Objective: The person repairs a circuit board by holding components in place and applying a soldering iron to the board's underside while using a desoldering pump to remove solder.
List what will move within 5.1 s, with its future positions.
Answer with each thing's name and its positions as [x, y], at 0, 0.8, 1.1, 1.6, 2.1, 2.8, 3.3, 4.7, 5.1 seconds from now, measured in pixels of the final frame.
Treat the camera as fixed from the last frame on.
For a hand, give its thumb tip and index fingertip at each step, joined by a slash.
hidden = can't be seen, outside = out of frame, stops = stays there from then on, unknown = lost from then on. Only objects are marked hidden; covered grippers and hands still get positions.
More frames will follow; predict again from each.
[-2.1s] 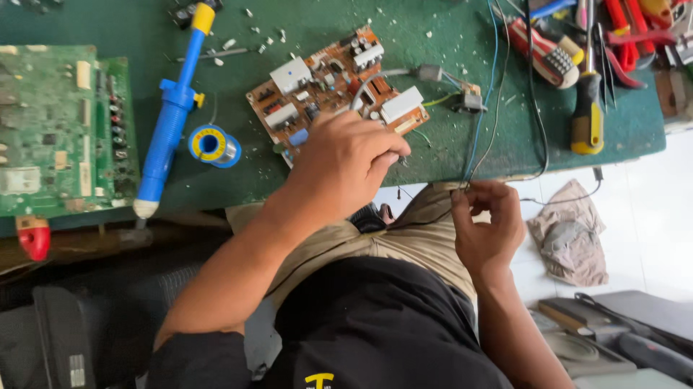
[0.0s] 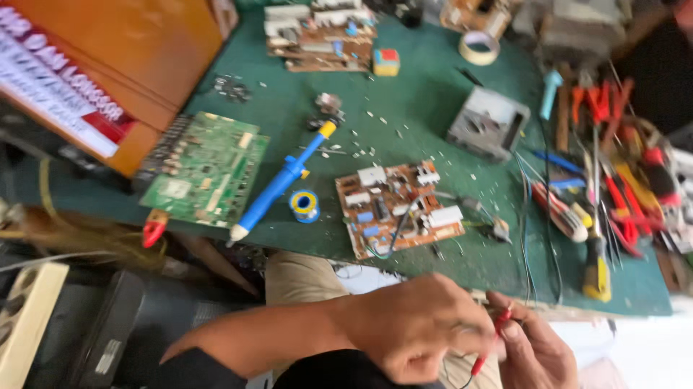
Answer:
small black electronic component: [436, 251] [436, 251] [436, 251] [435, 180] [433, 97] [427, 137] [427, 139] [437, 150] [442, 154]
red and black multimeter probes: [489, 341] [450, 368] [478, 335] [590, 318] [498, 99] [472, 144] [473, 142] [472, 147] [473, 148]
left hand: [448, 367]/[485, 355] [447, 349]/[447, 345] [475, 324]/[482, 314] [445, 237]/[443, 243] [425, 101]/[436, 94] [419, 134]/[425, 136] [423, 140]/[427, 138] [433, 149]/[441, 147] [436, 153]/[445, 150]
right hand: [503, 334]/[495, 302] [473, 357]/[475, 335] [470, 353]/[486, 332] [587, 332]/[601, 300] [489, 126]/[507, 91] [451, 167]/[449, 162] [455, 162]/[451, 156] [462, 153]/[464, 132] [460, 154]/[464, 135]

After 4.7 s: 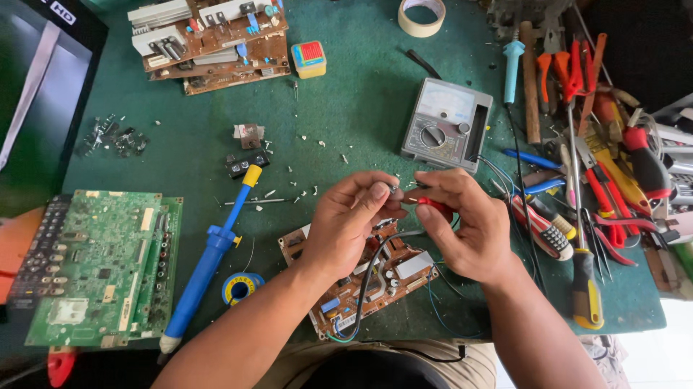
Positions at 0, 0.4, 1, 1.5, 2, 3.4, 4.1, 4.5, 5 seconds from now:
left hand: [384, 196]/[395, 188] [389, 199]/[400, 191] [399, 197]/[409, 190] [397, 199]/[400, 182] [397, 203]/[393, 191] [399, 206]/[394, 196] [397, 202]/[394, 189] [389, 194]/[395, 185] [391, 199]/[397, 189]

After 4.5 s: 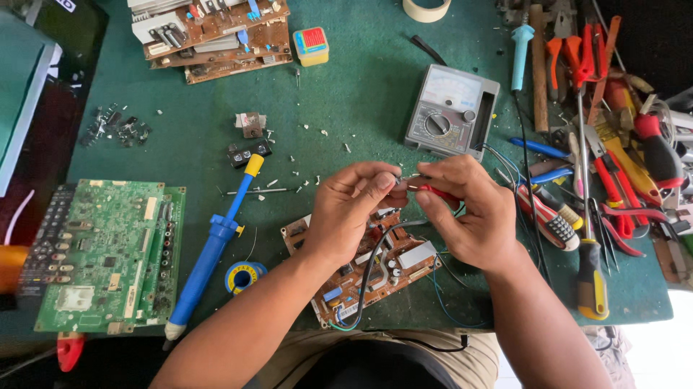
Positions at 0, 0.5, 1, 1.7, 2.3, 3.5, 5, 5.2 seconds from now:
small black electronic component: [397, 179] [400, 185] [403, 185] [406, 184] [404, 183] [405, 187] [409, 187] [410, 193]
red and black multimeter probes: [435, 190] [436, 194] [439, 194] [436, 195] [438, 194] [436, 193] [455, 181] [457, 183]
left hand: [391, 184]/[398, 175] [394, 189]/[400, 179] [395, 191]/[401, 182] [399, 191]/[405, 184] [396, 188]/[403, 181] [400, 191]/[403, 181] [407, 198]/[404, 181] [408, 201]/[406, 188]
right hand: [422, 196]/[426, 172] [421, 196]/[422, 178] [422, 199]/[422, 180] [420, 200]/[420, 182] [424, 200]/[424, 180] [422, 200]/[423, 181] [417, 200]/[451, 159] [417, 204]/[456, 161]

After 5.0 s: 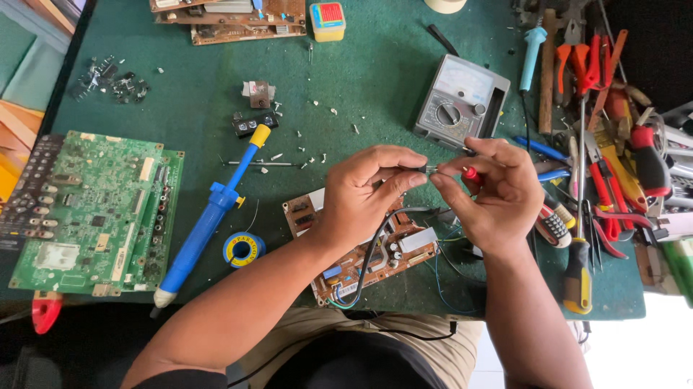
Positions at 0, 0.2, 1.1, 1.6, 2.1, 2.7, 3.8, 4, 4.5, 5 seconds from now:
red and black multimeter probes: [470, 169] [472, 170] [484, 153] hidden hidden [490, 258] stops
right hand: [430, 185]/[468, 147] [429, 188]/[473, 148] [454, 163]/[486, 133] unknown

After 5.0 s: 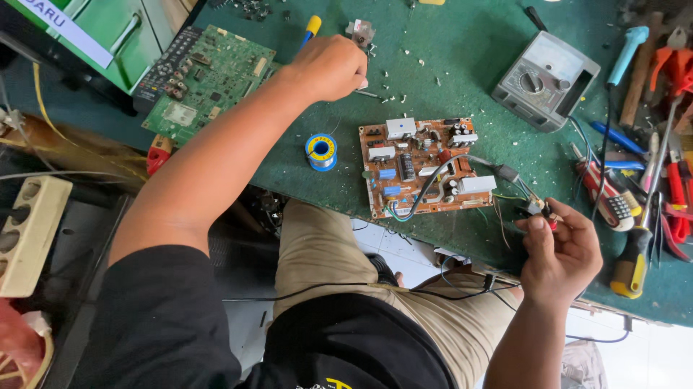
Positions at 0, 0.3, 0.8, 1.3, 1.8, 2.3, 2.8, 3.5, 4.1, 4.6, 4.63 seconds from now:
left hand: [361, 85]/[354, 91] [357, 83]/[344, 88] [391, 89]/[377, 91] [375, 90]/[375, 97] [389, 67]/[399, 75] [345, 79]/[352, 83] [397, 102]/[405, 101] [422, 85]/[433, 69] [408, 179]/[410, 170] [424, 208]/[421, 191] [424, 208]/[422, 192]

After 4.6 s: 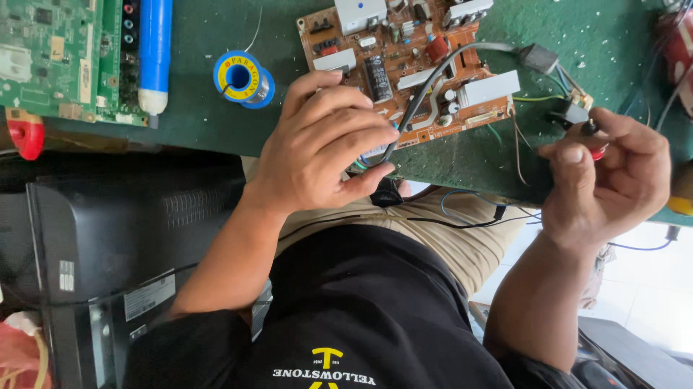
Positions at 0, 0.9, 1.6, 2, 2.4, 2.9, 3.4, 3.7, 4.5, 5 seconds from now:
brown power supply circuit board: [401, 70] [401, 70] [401, 70] [401, 70] [392, 62] [394, 30] [304, 89] [293, 120] [297, 125] [295, 116]
red and black multimeter probes: [593, 145] [591, 123] [603, 132] [569, 136] [561, 136] [594, 131] [593, 237] [584, 262] [606, 293] [596, 284]
grey power cable with socket: [472, 45] [495, 179] [490, 183] [464, 207] [452, 211] [446, 149] [343, 224] [242, 298] [241, 296] [247, 294]
left hand: [396, 164]/[391, 140] [387, 185]/[401, 197] [383, 174]/[397, 166] [359, 155]/[339, 97] [321, 131]/[274, 65] [321, 79]/[298, 6] [101, 297]/[25, 108] [65, 342]/outside [71, 315]/[3, 151] [98, 283]/[40, 132]
right hand: [579, 148]/[606, 126] [543, 138]/[639, 92] [549, 143]/[638, 101] [518, 126]/[567, 110] [503, 130]/[563, 104] [527, 145]/[595, 103] [536, 263]/[621, 176] [523, 287]/[607, 199] [543, 316]/[627, 226] [534, 307]/[609, 218]

